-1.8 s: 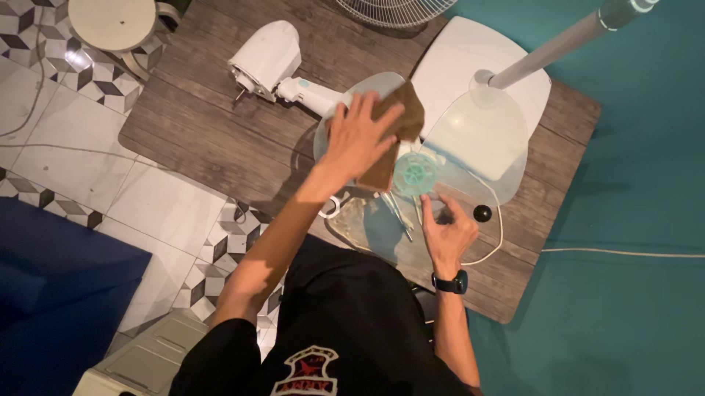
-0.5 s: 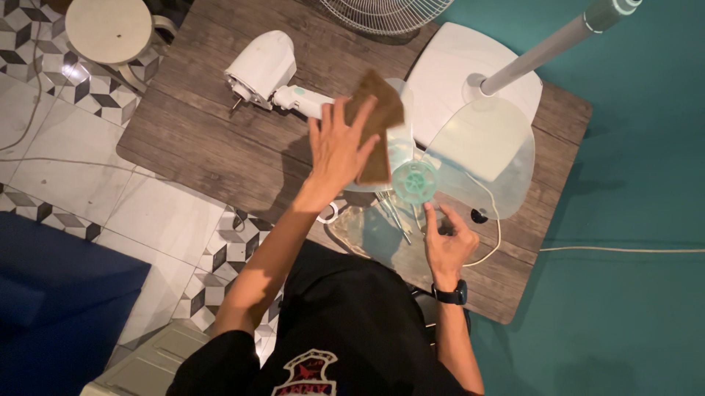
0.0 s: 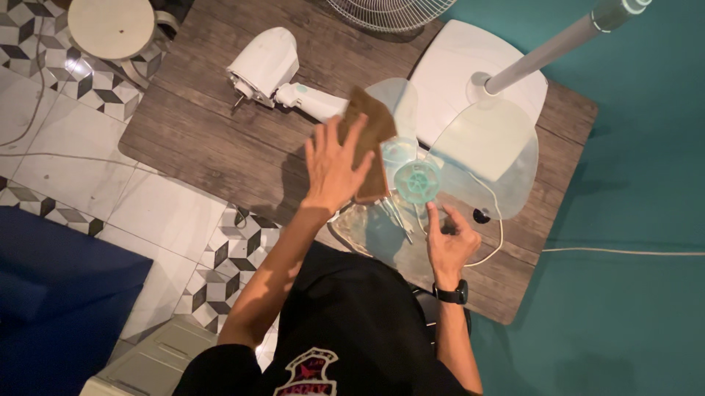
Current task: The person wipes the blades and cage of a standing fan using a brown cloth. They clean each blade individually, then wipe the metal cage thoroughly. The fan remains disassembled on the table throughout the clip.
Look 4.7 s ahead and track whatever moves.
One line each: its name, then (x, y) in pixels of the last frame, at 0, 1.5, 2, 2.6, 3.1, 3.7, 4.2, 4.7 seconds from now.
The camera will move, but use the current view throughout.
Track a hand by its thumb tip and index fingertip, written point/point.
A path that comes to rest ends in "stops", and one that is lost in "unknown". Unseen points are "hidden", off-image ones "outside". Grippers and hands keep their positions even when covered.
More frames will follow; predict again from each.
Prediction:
brown cloth: (368, 137) (357, 132) (390, 135) (387, 133) (356, 135) (377, 118) (403, 133) (395, 136)
left hand: (368, 156)/(362, 116) (360, 147)/(347, 107) (386, 159)/(386, 123) (380, 157)/(382, 118) (356, 152)/(343, 118) (372, 143)/(374, 103) (397, 159)/(408, 121) (391, 161)/(398, 122)

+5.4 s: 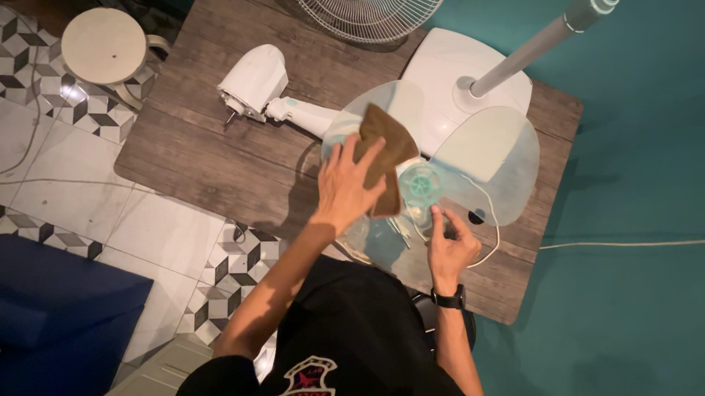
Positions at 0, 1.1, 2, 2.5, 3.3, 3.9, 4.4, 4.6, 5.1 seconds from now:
translucent teal three-blade fan rotor: (420, 185) (418, 187) (435, 168) (440, 162) (391, 160) (391, 155) (390, 154) (396, 162) (393, 162)
brown cloth: (383, 156) (366, 138) (389, 178) (411, 215) (395, 222) (386, 214) (408, 208) (386, 215) (394, 210)
left hand: (383, 179)/(383, 139) (363, 162)/(359, 122) (393, 212)/(387, 174) (402, 220)/(410, 200) (365, 195)/(355, 196) (360, 188)/(354, 190) (358, 180)/(352, 183) (358, 181)/(350, 186) (355, 180)/(344, 190)
right hand: (435, 209)/(443, 209) (434, 211)/(442, 211) (442, 200)/(432, 198) (414, 198)/(433, 189) (388, 210)/(415, 182) (382, 234)/(382, 200) (399, 219)/(409, 190) (377, 241)/(379, 210) (397, 231)/(392, 204)

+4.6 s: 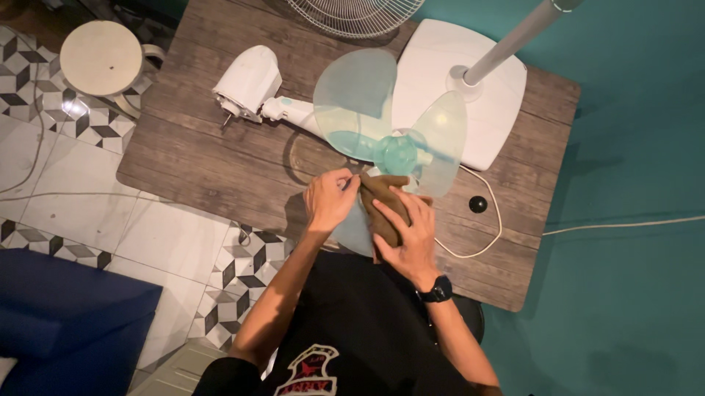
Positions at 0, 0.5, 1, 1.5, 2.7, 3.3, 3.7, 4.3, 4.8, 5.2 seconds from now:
translucent teal three-blade fan rotor: (395, 155) (393, 155) (398, 170) (397, 174) (383, 181) (410, 137) (427, 133) (434, 129) (447, 132) (445, 132)
brown cloth: (387, 209) (395, 204) (433, 168) (452, 173) (407, 210) (406, 184) (409, 194) (402, 178) (407, 189) (406, 187)
left hand: (358, 176)/(351, 182) (355, 176)/(344, 185) (354, 182)/(344, 189) (352, 184)/(342, 193) (344, 162)/(337, 153) (410, 211)/(428, 173) (416, 224)/(423, 180) (403, 209)/(406, 166) (401, 218)/(407, 176) (407, 218)/(408, 177)
right hand: (380, 235)/(379, 204) (399, 225)/(392, 198) (433, 186)/(439, 155) (447, 175)/(464, 148) (401, 198)/(428, 168) (419, 173)/(424, 169) (456, 171)/(440, 165) (451, 173)/(441, 168) (458, 175)/(449, 171) (455, 172)/(444, 173)

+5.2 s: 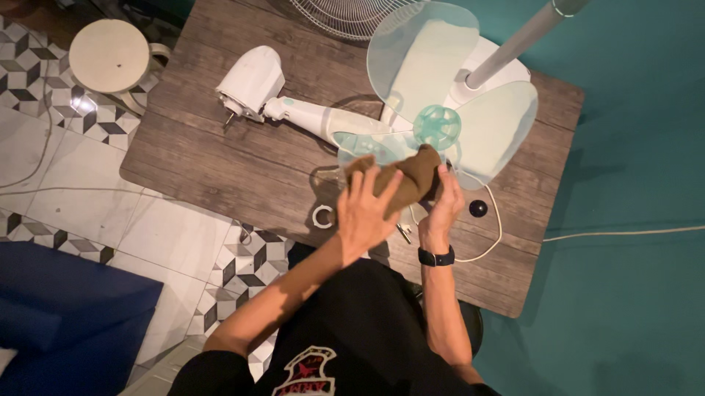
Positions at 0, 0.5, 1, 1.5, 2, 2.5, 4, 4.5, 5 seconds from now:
translucent teal three-blade fan rotor: (437, 126) (433, 126) (406, 138) (390, 136) (395, 145) (389, 146) (390, 150) (393, 150) (388, 143)
brown cloth: (398, 181) (417, 179) (404, 205) (390, 203) (384, 206) (401, 204) (411, 209) (384, 214) (375, 202)
left hand: (398, 213)/(399, 171) (416, 221)/(414, 172) (374, 165)/(362, 166) (368, 170)/(356, 178) (360, 168)/(356, 183) (354, 167)/(353, 174) (354, 171)/(349, 190) (353, 170)/(345, 185) (348, 163)/(338, 179)
right hand: (447, 166)/(437, 169) (420, 174)/(429, 165) (412, 186)/(419, 173) (371, 213)/(401, 169) (376, 215)/(394, 173) (399, 203)/(407, 173) (407, 204)/(424, 181) (382, 211)/(399, 185) (376, 197)/(393, 173)

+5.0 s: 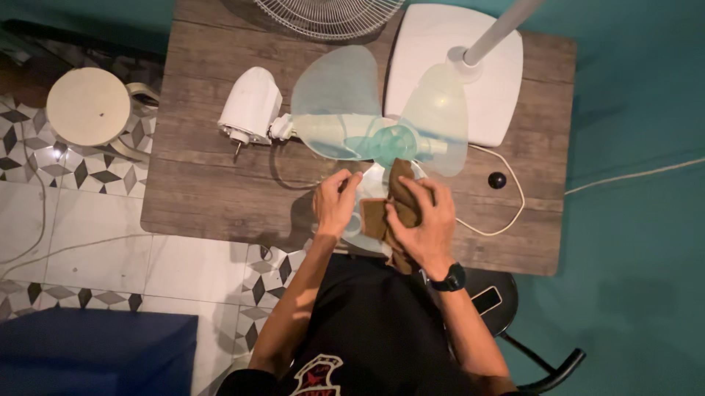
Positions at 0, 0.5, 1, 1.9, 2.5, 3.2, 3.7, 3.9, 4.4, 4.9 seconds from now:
translucent teal three-blade fan rotor: (394, 144) (387, 148) (389, 151) (371, 161) (371, 162) (381, 162) (409, 166) (425, 168) (459, 173) (471, 173)
brown cloth: (397, 211) (408, 205) (400, 203) (434, 157) (413, 157) (416, 157) (459, 175) (472, 180) (503, 175) (525, 182)
left hand: (359, 172)/(351, 189) (353, 176)/(345, 190) (358, 171)/(341, 182) (364, 159)/(345, 170) (365, 160)/(350, 181) (375, 160)/(359, 178) (406, 163)/(389, 168) (421, 165)/(404, 177) (457, 171)/(439, 183) (470, 168)/(449, 181)
right hand: (396, 205)/(409, 179) (406, 193)/(422, 169) (399, 190)/(416, 163) (437, 140)/(457, 118) (402, 153)/(417, 129) (407, 163)/(419, 138) (456, 164)/(480, 145) (467, 172)/(496, 153) (490, 177)/(506, 154) (519, 171)/(546, 150)

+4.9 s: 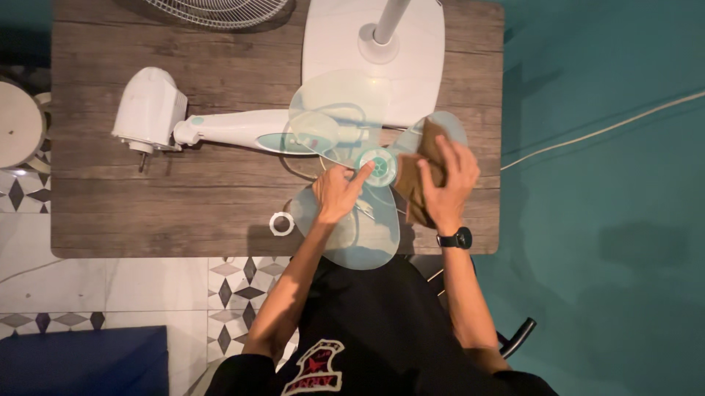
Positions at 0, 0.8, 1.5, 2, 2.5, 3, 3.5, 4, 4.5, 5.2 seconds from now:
translucent teal three-blade fan rotor: (378, 167) (329, 158) (339, 168) (361, 168) (355, 163) (245, 178) (172, 201) (172, 202) (167, 191) (173, 52)
brown cloth: (425, 173) (451, 194) (441, 209) (422, 205) stops
left hand: (372, 164)/(361, 177) (324, 159)/(311, 171) (334, 171)/(320, 180) (356, 171)/(338, 184) (347, 178)/(335, 168) (235, 194)/(227, 189) (169, 209)/(162, 207) (168, 206)/(168, 206) (162, 194)/(157, 192) (162, 64)/(135, 43)
right hand: (420, 162)/(440, 138) (460, 178)/(476, 162) (449, 186)/(461, 178) (439, 168)/(452, 146) (429, 167)/(441, 148) (324, 168)/(329, 148) (244, 170)/(240, 161) (242, 177)/(235, 168) (243, 180)/(234, 170) (271, 84)/(280, 78)

